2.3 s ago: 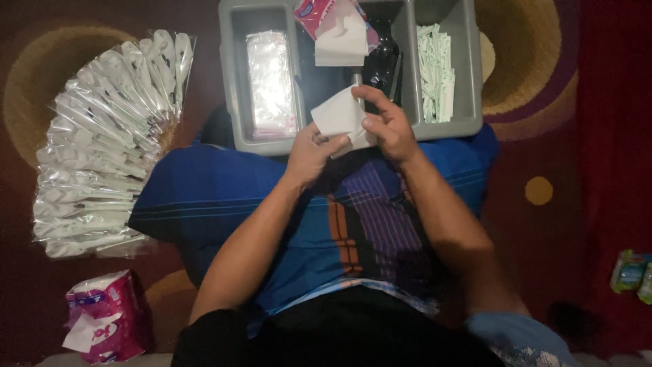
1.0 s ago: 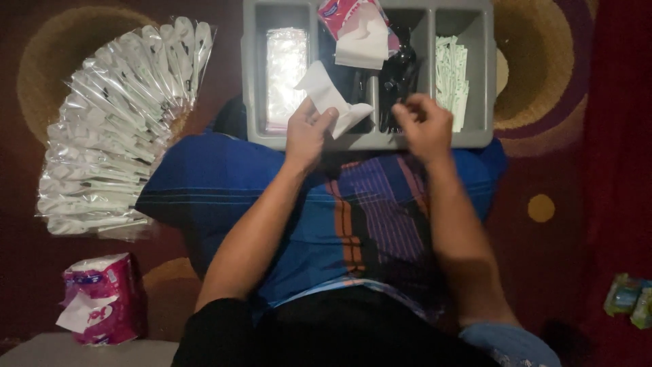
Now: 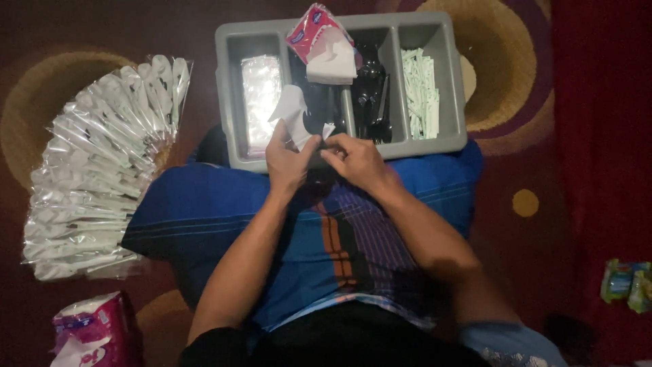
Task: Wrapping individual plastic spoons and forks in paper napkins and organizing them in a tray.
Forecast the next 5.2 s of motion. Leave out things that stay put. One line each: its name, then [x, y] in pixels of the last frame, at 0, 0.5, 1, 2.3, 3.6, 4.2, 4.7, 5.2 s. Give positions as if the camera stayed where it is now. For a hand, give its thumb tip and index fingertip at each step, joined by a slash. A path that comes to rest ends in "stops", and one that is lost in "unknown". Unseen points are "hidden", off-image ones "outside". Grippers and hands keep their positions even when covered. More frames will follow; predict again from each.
white paper napkin: [296, 117] [314, 125] [337, 141] [343, 141] [346, 134] [346, 134] [348, 134] [343, 128]
black plastic spoon: [316, 131] [329, 141] [342, 159] [342, 151] [345, 143] [344, 147] [349, 144] [344, 140]
left hand: [328, 135]/[290, 116] [347, 146]/[309, 110] [345, 173]/[332, 118] [343, 160]/[330, 135] [339, 161]/[334, 145] [331, 148]/[332, 147] [342, 164]/[333, 148] [339, 159]/[330, 144]
right hand: [324, 155]/[327, 144] [362, 119]/[352, 114] [360, 127]/[340, 127] [352, 122]/[365, 104] [358, 117]/[369, 95] [357, 118]/[369, 93] [358, 118]/[369, 92] [357, 121]/[355, 113]

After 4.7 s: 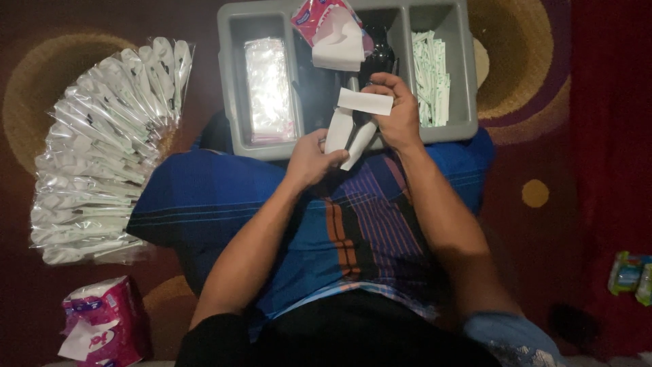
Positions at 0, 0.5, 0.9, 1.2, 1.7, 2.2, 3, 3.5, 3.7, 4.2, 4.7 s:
white paper napkin: [351, 122] [346, 117] [343, 113] [342, 111] [341, 109] [339, 119] [342, 115] [341, 117] [337, 120] [329, 121] [340, 131]
black plastic spoon: [352, 133] [348, 129] [343, 126] [341, 125] [342, 132] [332, 142] [332, 143] [331, 144] [331, 144] [328, 140] [334, 148]
left hand: [346, 153]/[336, 137] [342, 149]/[333, 132] [339, 145]/[330, 129] [339, 144]/[330, 126] [340, 130]/[329, 120] [325, 122]/[323, 112] [339, 130]/[338, 116] [328, 122]/[326, 112] [324, 118]/[318, 107] [325, 120]/[319, 118] [334, 127]/[326, 124]
right hand: [362, 106]/[374, 79] [362, 109]/[360, 101] [352, 118]/[351, 107] [353, 114]/[348, 107] [343, 124]/[345, 111] [331, 142]/[329, 128] [335, 135]/[340, 111] [332, 135]/[331, 108] [329, 142]/[330, 114] [347, 132]/[352, 95] [352, 109]/[341, 115]

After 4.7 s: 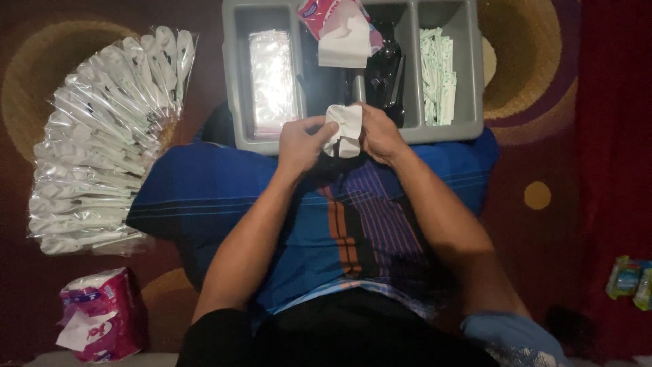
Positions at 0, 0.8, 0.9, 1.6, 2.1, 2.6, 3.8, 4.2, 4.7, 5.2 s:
white paper napkin: [343, 128] [338, 129] [339, 128] [325, 128] [307, 118] [309, 116] [306, 121] [305, 124] [311, 122] [317, 123]
black plastic spoon: [337, 145] [335, 146] [337, 145] [330, 141] [311, 125] [309, 124] [306, 129] [307, 131] hidden hidden
left hand: [337, 124]/[329, 121] [338, 123]/[330, 116] [338, 122]/[332, 115] [322, 110]/[315, 111] [283, 90]/[285, 96] [280, 90]/[282, 88] [291, 96]/[293, 93] [293, 95]/[292, 99] [309, 100]/[309, 101] [320, 111]/[320, 105]
right hand: [356, 106]/[345, 112] [331, 123]/[339, 131] [332, 121]/[339, 128] [334, 139]/[336, 129] [336, 143]/[339, 140] [332, 147]/[332, 140] [313, 149]/[327, 152] [316, 155]/[324, 125] [311, 160]/[309, 126] [317, 156]/[313, 135]

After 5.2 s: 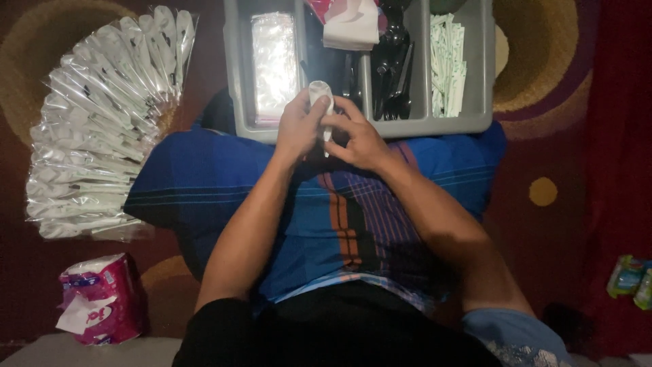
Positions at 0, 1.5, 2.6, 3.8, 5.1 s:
white paper napkin: [324, 110] [338, 113] [362, 93] [355, 114] [367, 91]
left hand: [328, 98]/[327, 92] [334, 108]/[330, 87] [347, 125]/[346, 120] [345, 111]/[366, 124] [345, 127]/[354, 116]
right hand: [322, 145]/[319, 123] [340, 121]/[346, 106] [367, 98]/[377, 80] [365, 113]/[377, 82] [370, 99]/[384, 75]

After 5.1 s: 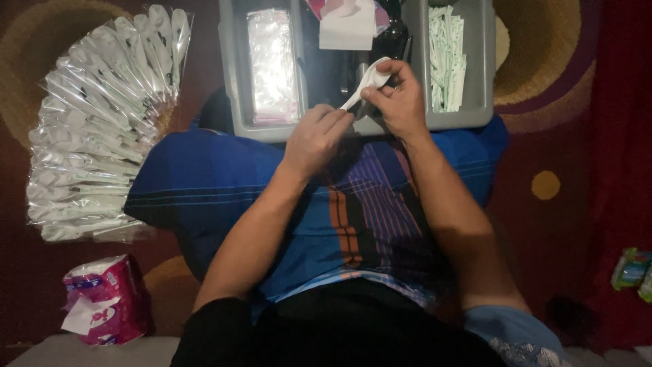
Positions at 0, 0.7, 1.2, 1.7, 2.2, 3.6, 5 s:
white paper napkin: [364, 87] [366, 84] [359, 90] [359, 92] [359, 91] [351, 77] [189, 32]
left hand: [341, 124]/[351, 113] [344, 119]/[345, 100] [318, 101]/[316, 88] [329, 108]/[323, 94] [336, 118]/[335, 103] [336, 113]/[328, 119] [204, 77]/[213, 78]
right hand: [367, 95]/[380, 70] [370, 93]/[383, 67] [369, 94]/[385, 66] [367, 96]/[383, 68] [364, 100]/[378, 73] [364, 103]/[387, 52] [282, 105]/[275, 92]

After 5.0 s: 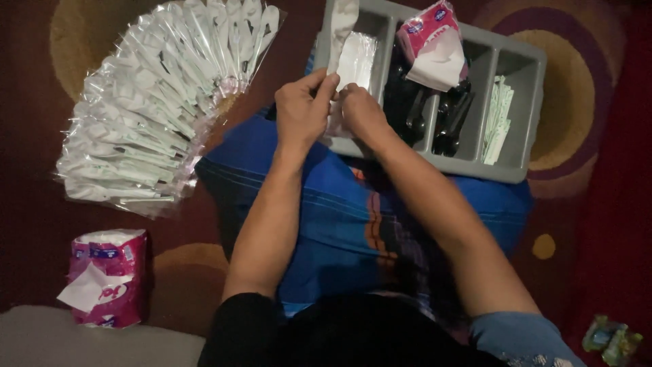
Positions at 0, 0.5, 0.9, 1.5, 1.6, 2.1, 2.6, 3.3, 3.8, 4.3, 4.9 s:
white paper napkin: [339, 36] [371, 59] [426, 103] [408, 96] [390, 75] [350, 29] [351, 17] [429, 101] [409, 76] [430, 99] [425, 121]
clear plastic sleeve: [351, 76] [373, 104] [409, 127] [407, 124] [406, 123] [437, 114] [431, 123] [418, 138] [401, 137] [421, 134] [465, 119]
left hand: [335, 79]/[338, 82] [361, 103]/[358, 101] [399, 130]/[396, 125] [387, 122]/[376, 116] [369, 106]/[359, 105] [345, 62]/[345, 66] [350, 45]/[349, 44] [414, 132]/[408, 124] [401, 115]/[393, 112] [410, 132]/[404, 126] [394, 134]/[388, 135]
right hand: [347, 118]/[344, 105] [384, 113]/[379, 102] [413, 133]/[406, 126] [417, 132]/[411, 131] [420, 131]/[414, 127] [451, 129]/[443, 120] [445, 132]/[438, 122] [426, 134]/[419, 138] [404, 158]/[398, 169] [436, 126]/[433, 124] [472, 122]/[470, 123]

